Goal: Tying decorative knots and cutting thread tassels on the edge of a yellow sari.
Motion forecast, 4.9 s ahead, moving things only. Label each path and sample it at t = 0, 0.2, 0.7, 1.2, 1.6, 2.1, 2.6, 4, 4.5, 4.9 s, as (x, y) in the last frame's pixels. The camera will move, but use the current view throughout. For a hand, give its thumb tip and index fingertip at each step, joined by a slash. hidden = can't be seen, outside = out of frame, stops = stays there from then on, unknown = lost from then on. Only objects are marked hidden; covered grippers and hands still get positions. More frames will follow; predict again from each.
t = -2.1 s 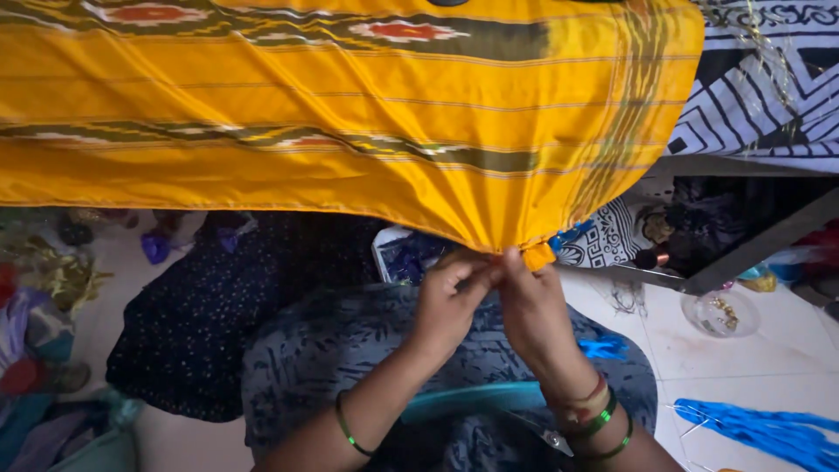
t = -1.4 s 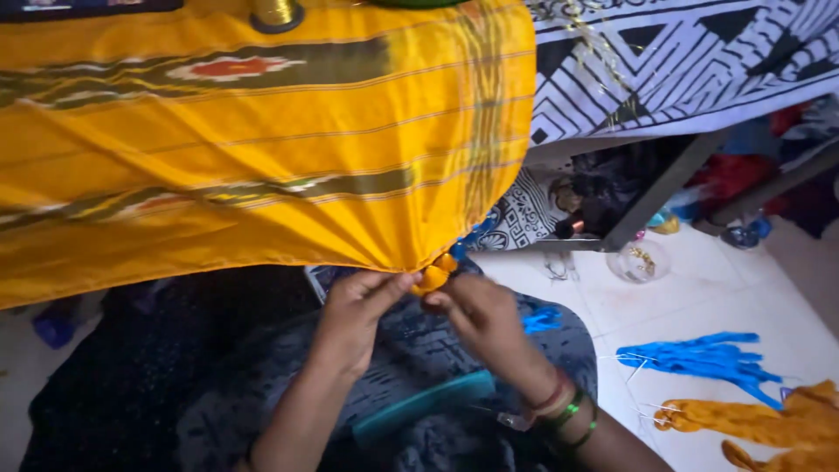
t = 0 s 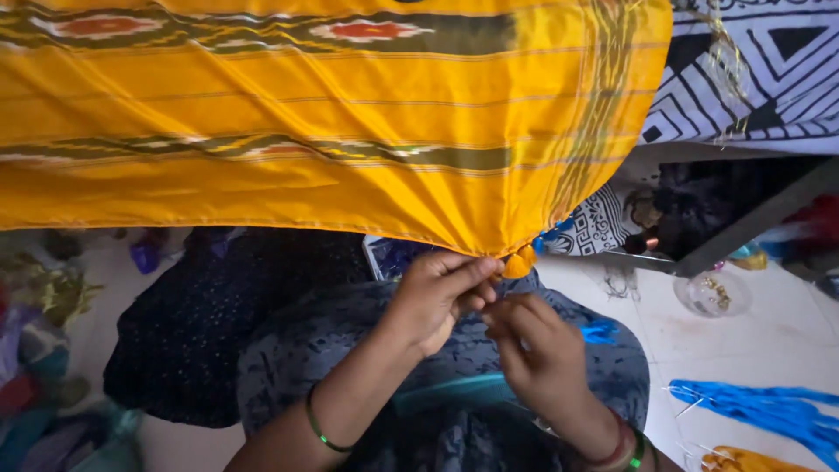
yellow sari: (354, 111) (357, 112) (367, 120) (375, 142) (371, 147) (372, 150) (356, 134) (362, 112) (364, 117) (388, 121)
orange thread tassel: hidden hidden (477, 282) (471, 290) (466, 297) (460, 305) (446, 298) hidden (471, 286) (476, 279)
left hand: (486, 264)/(496, 270) (480, 260)/(493, 267) (465, 250)/(479, 257) (474, 268)/(487, 266) (477, 255)/(491, 262) (482, 268)/(486, 276) (459, 264)/(465, 260) (457, 255)/(458, 250) (468, 262)/(470, 256) (477, 259)/(469, 254)
right hand: (504, 324)/(495, 311) (616, 335)/(604, 330) (723, 312)/(717, 303) (469, 328)/(452, 278) (482, 330)/(489, 303) (533, 265)/(522, 255) (448, 270)/(425, 247) (458, 246)/(459, 223) (509, 263)/(494, 244) (489, 254)/(464, 233)

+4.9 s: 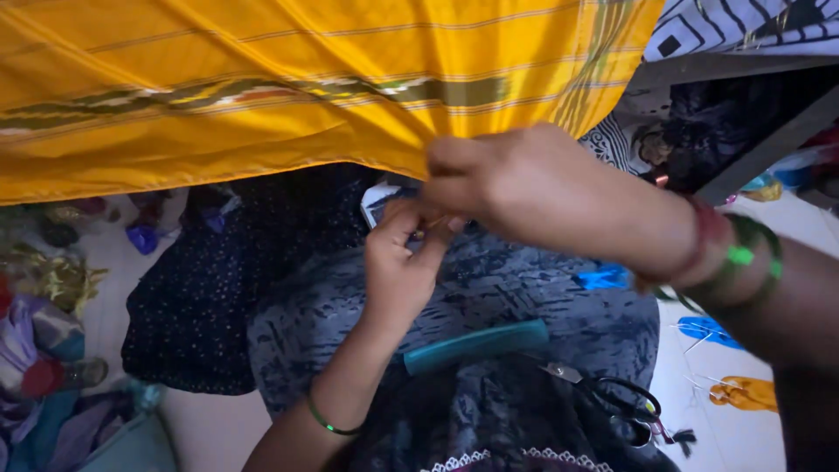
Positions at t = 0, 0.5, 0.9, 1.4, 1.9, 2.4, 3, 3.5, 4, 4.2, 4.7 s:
yellow sari: (341, 72) (337, 82) (347, 81) (337, 91) (341, 91) (326, 66) (309, 61) (317, 67) (329, 77) (338, 77) (337, 82)
orange thread tassel: (457, 242) (461, 232) (469, 238) (461, 231) (457, 235) (464, 231) (454, 223) (461, 236) (459, 234) (462, 246) (464, 233)
left hand: (457, 220)/(449, 216) (460, 217)/(455, 210) (464, 227)/(448, 219) (449, 214)/(445, 213) (411, 188)/(402, 203) (436, 208)/(428, 202) (467, 229)/(465, 223) (456, 226)/(454, 223) (456, 228)/(457, 227) (463, 235)/(460, 233) (471, 249)/(467, 238)
right hand: (465, 214)/(436, 193) (471, 194)/(472, 184) (477, 207)/(471, 213) (472, 207)/(473, 217) (468, 204)/(467, 217) (470, 208)/(469, 214) (490, 225)/(484, 212) (489, 234)/(458, 199) (488, 229)/(476, 208) (489, 227)/(482, 214) (476, 227)/(479, 225)

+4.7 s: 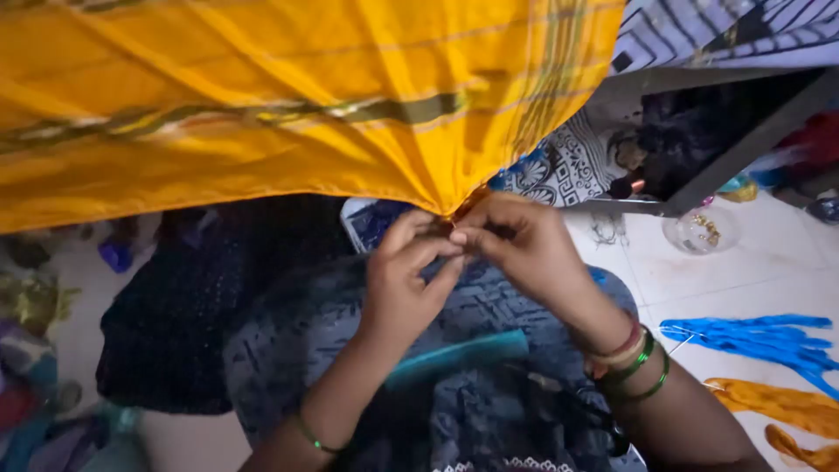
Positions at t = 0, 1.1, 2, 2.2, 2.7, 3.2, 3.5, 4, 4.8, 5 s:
yellow sari: (321, 92) (318, 90) (311, 101) (308, 98) (311, 97) (315, 109) (309, 108) (336, 117) (365, 102) (358, 97)
orange thread tassel: (451, 239) (443, 235) (444, 241) (431, 242) (425, 257) (444, 259) (441, 251) (421, 232) (429, 211) (423, 190)
black-handled scissors: (569, 396) (569, 396) (569, 396) (569, 396) (569, 396) (569, 396) (569, 396) (558, 403) (600, 319) (557, 286)
left hand: (459, 255)/(454, 244) (423, 207)/(415, 210) (441, 223)/(440, 221) (424, 223)/(426, 222) (438, 228)/(434, 226) (423, 211)/(416, 216) (427, 236)/(423, 234) (420, 215)/(415, 217) (422, 186)/(411, 195) (413, 198)/(403, 208)
right hand: (463, 232)/(466, 231) (490, 235)/(454, 213) (471, 210)/(458, 189) (446, 227)/(438, 194) (463, 233)/(454, 217) (484, 220)/(492, 218) (467, 242)/(468, 240) (565, 407)/(542, 375) (615, 386)/(617, 364) (586, 344)/(594, 330)

